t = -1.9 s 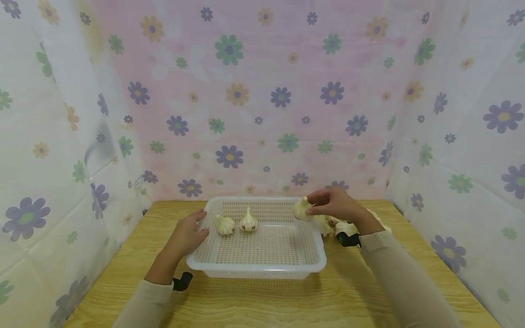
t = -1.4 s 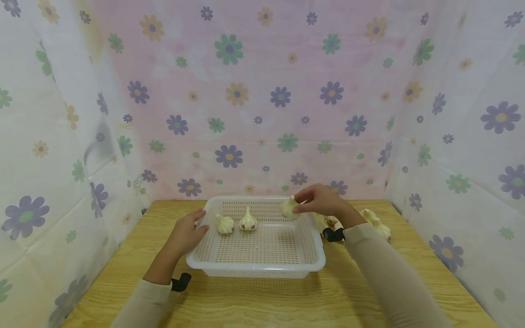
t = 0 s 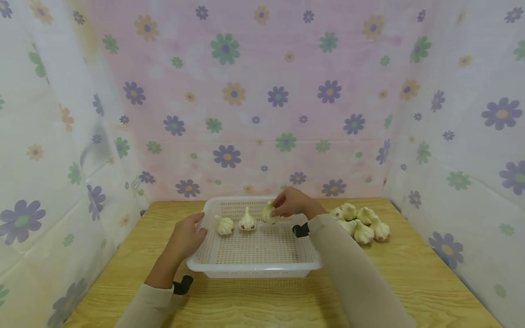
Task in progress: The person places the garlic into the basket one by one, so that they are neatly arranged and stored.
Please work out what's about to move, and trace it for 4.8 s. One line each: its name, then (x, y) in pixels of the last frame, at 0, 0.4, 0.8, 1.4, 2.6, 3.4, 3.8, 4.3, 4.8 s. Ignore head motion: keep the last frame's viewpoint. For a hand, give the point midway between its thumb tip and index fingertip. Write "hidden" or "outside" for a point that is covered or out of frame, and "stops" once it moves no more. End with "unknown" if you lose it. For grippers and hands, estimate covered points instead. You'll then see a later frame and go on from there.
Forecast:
white garlic bulb: (269, 214) (268, 218) (267, 221) (263, 222) (260, 228) (260, 226) (259, 227) (262, 225) (263, 223)
right hand: (276, 212) (275, 215) (275, 218) (270, 220) (270, 224) (272, 225) (273, 227) (270, 224) (271, 229)

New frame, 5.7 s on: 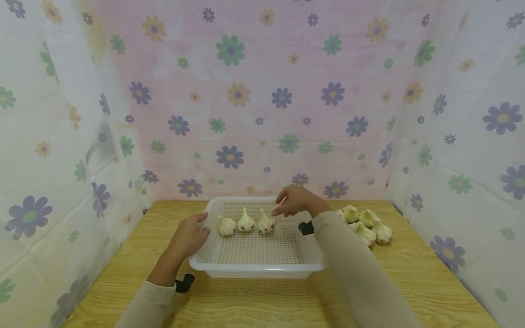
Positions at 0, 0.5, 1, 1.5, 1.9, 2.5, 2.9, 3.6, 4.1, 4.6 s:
white garlic bulb: (383, 234) (383, 234) (383, 234) (383, 234) (383, 234) (383, 234) (382, 233) (383, 232) (383, 230) (386, 222)
right hand: (279, 210) (296, 202) (326, 198) (361, 204) (379, 209) (388, 222) (387, 227) (388, 228) (390, 227) (394, 221)

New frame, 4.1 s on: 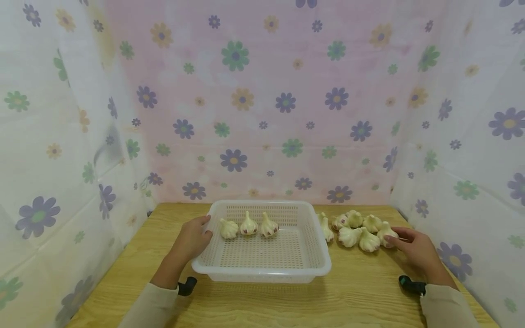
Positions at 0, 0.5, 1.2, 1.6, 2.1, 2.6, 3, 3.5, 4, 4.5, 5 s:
white garlic bulb: (387, 236) (390, 228) (386, 220) (381, 215) (366, 203) (346, 195) (325, 193) (308, 197) (294, 204) (286, 213) (286, 220)
right hand: (394, 233) (399, 227) (397, 220) (392, 214) (376, 200) (357, 192) (335, 189) (314, 192) (300, 197) (293, 206) (291, 213)

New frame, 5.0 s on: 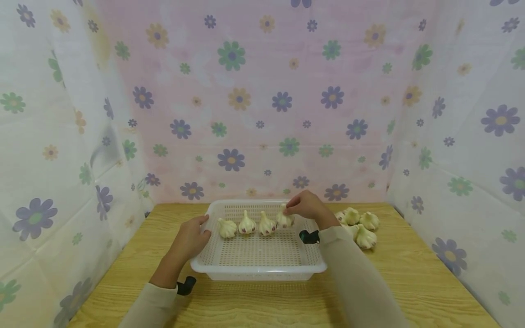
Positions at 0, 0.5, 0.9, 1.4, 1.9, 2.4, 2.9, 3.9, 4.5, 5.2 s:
right hand: (289, 211) (289, 216) (289, 217) (290, 219) (290, 212) (294, 204) (307, 202) (349, 204) (372, 211) (372, 227)

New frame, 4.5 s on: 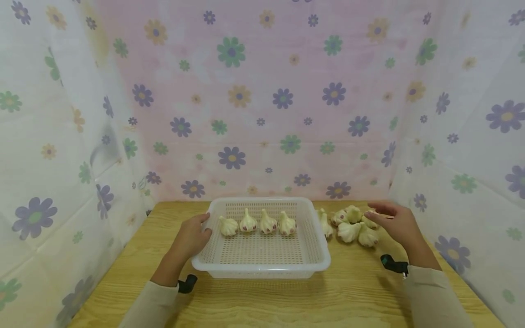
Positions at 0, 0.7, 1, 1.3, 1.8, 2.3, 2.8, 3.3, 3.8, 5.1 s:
white garlic bulb: (368, 236) (368, 236) (368, 236) (368, 237) (368, 236) (369, 235) (371, 231) (370, 220) (359, 209) (307, 197)
right hand: (374, 209) (374, 225) (373, 228) (372, 229) (371, 232) (372, 231) (376, 226) (377, 215) (368, 204) (312, 192)

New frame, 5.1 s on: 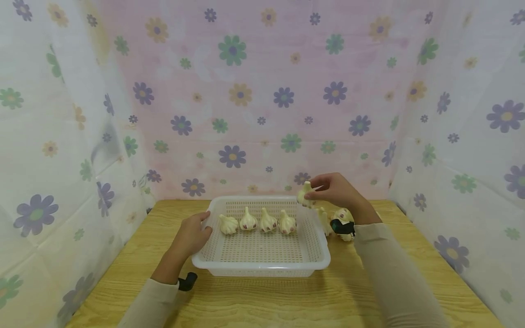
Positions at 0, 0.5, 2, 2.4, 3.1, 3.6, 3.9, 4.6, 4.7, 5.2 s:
white garlic bulb: (308, 196) (286, 204) (248, 227) (241, 235) (232, 240) (230, 240) stops
right hand: (312, 191) (290, 200) (250, 220) (245, 230) (235, 235) (235, 235) (235, 236) (235, 235) (235, 234) (241, 223)

